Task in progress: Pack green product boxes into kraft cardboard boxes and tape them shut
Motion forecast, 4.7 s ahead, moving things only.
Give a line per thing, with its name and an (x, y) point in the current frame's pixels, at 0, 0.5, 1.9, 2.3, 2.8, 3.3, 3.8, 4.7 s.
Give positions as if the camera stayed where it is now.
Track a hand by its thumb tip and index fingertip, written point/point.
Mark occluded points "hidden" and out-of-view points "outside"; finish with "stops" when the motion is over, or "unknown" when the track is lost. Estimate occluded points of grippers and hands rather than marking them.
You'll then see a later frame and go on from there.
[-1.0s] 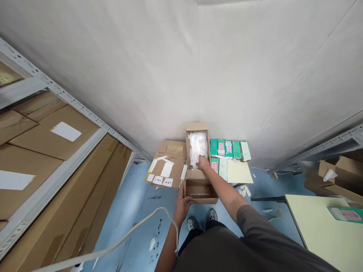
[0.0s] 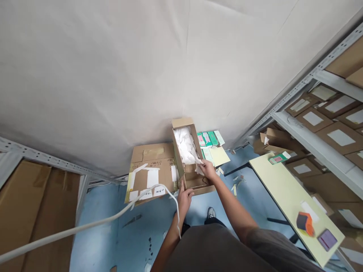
small kraft cardboard box: (199, 184) (229, 180) (297, 174) (296, 174) (296, 174) (296, 174) (296, 174) (298, 178)
green product box: (279, 158) (279, 158) (279, 158) (275, 155) (274, 152) (293, 164) (286, 182) (286, 179)
white packing cushion: (200, 166) (235, 185) (307, 171) (304, 167) (304, 167) (304, 167) hidden hidden
left hand: (192, 194)/(194, 191) (219, 192)/(221, 190) (282, 172)/(284, 172) (279, 154)/(280, 151) (279, 147)/(281, 145) (298, 155)/(305, 151) (285, 172)/(290, 166) (283, 175)/(281, 177)
right hand: (199, 165)/(198, 166) (233, 178)/(230, 170) (307, 178)/(311, 174) (286, 155)/(287, 153) (279, 151)/(280, 147) (310, 167)/(304, 167) (305, 187)/(304, 189) (316, 185)/(316, 182)

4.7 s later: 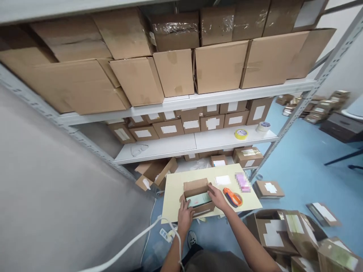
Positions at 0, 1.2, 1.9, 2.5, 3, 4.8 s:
small kraft cardboard box: (198, 198) hidden hidden outside outside (197, 194)
green product box: (199, 199) hidden hidden hidden outside (197, 193)
white packing cushion: hidden hidden outside hidden outside (202, 186)

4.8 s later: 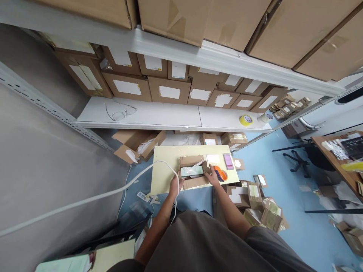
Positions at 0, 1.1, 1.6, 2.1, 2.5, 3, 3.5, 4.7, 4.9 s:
orange and blue tape dispenser: (220, 173) (220, 173) (220, 173) (220, 173) (220, 173) (220, 173) (218, 172) (201, 173) (200, 175)
left hand: (183, 179)/(182, 170) (185, 175)/(184, 173) (185, 174)/(181, 171) (184, 175)/(183, 172) (185, 170)/(184, 163) (182, 170)/(182, 170) (181, 166)/(178, 167) (189, 166)/(189, 166) (194, 166)/(194, 169)
right hand: (204, 171)/(207, 164) (203, 176)/(203, 170) (200, 169)/(201, 157) unknown

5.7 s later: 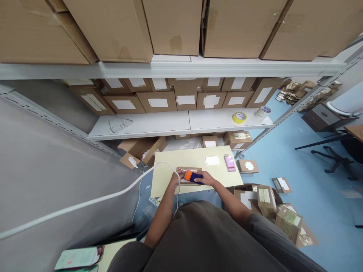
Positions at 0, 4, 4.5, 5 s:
small kraft cardboard box: (189, 176) (190, 174) (183, 174) (176, 174)
orange and blue tape dispenser: (193, 177) (193, 170) (211, 172) (178, 171)
left hand: (188, 173)/(186, 173) (181, 168)/(183, 170) unknown
right hand: (193, 180)/(196, 178) (188, 171)/(196, 169) (208, 172)/(216, 173) (176, 175)/(183, 170)

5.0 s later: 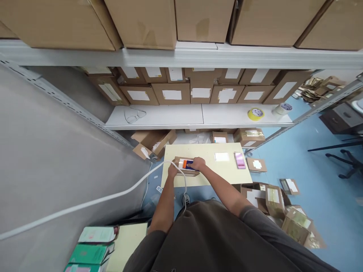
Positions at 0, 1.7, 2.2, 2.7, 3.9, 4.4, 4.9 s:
small kraft cardboard box: (186, 167) (194, 167) (194, 165) (194, 167) (196, 160) stops
orange and blue tape dispenser: (189, 165) (212, 169) (220, 173) hidden (221, 172) stops
left hand: (178, 161)/(176, 161) (191, 162)/(186, 159) (191, 161)/(186, 160) (190, 162)/(185, 159) (192, 164)/(189, 162) stops
right hand: (186, 168)/(193, 164) (210, 170)/(217, 169) (211, 172)/(214, 169) unknown

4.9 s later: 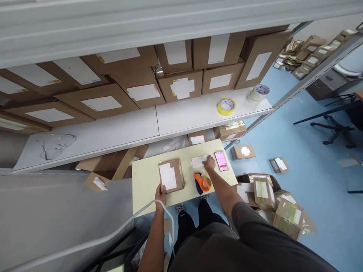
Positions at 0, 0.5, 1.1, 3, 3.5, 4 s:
white adhesive label: hidden hidden hidden hidden (184, 172) (191, 181)
left hand: (164, 187)/(162, 182) (196, 165)/(196, 160) (197, 164)/(198, 164) unknown
right hand: (203, 162)/(206, 158) (203, 163)/(209, 164) (205, 165)/(207, 159) (202, 167)/(198, 159) (197, 184)/(197, 183) (199, 187)/(199, 185)

